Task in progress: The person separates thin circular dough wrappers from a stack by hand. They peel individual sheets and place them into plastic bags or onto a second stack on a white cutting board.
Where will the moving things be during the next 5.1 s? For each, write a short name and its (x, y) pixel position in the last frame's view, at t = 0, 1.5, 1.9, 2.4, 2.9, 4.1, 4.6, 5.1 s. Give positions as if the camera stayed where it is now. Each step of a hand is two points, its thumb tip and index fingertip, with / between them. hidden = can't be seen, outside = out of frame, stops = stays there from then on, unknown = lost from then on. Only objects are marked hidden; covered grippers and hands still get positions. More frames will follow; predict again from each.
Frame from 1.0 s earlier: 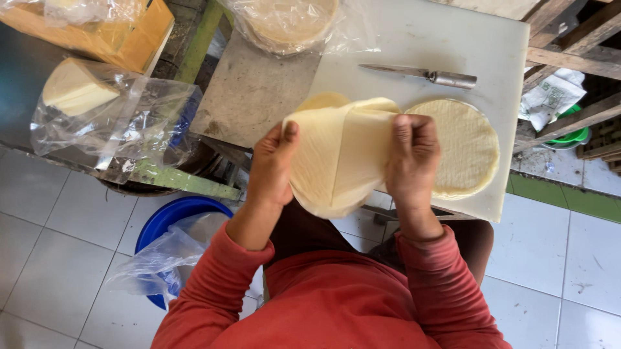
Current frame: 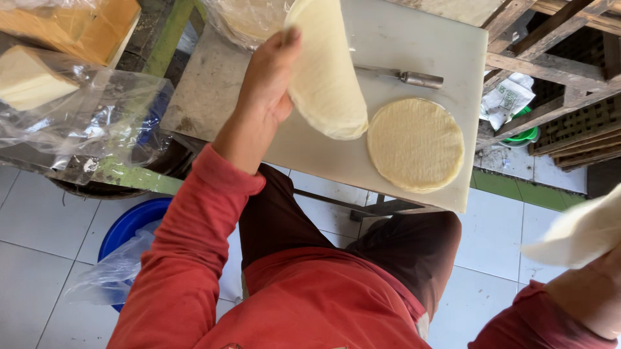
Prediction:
stack of round dough wrappers: (326, 70) (323, 112) stops
single thin round dough wrapper: (580, 231) (467, 91) (396, 107) (387, 123) (367, 193) (400, 180) (405, 136) (399, 143)
left hand: (294, 37)/(310, 41) (422, 82)/(427, 77) (381, 70)/(392, 69) (392, 95)/(403, 83) (356, 141)/(365, 135) (356, 126)/(347, 110) (370, 124)/(363, 100) (363, 150)/(360, 118)
right hand: outside/(616, 198) (519, 112)/(518, 113) (361, 163)/(370, 147) (407, 178)/(430, 178) (367, 266)/(358, 252) (456, 198)/(458, 184) (434, 148)/(450, 126) (426, 157)/(452, 132)

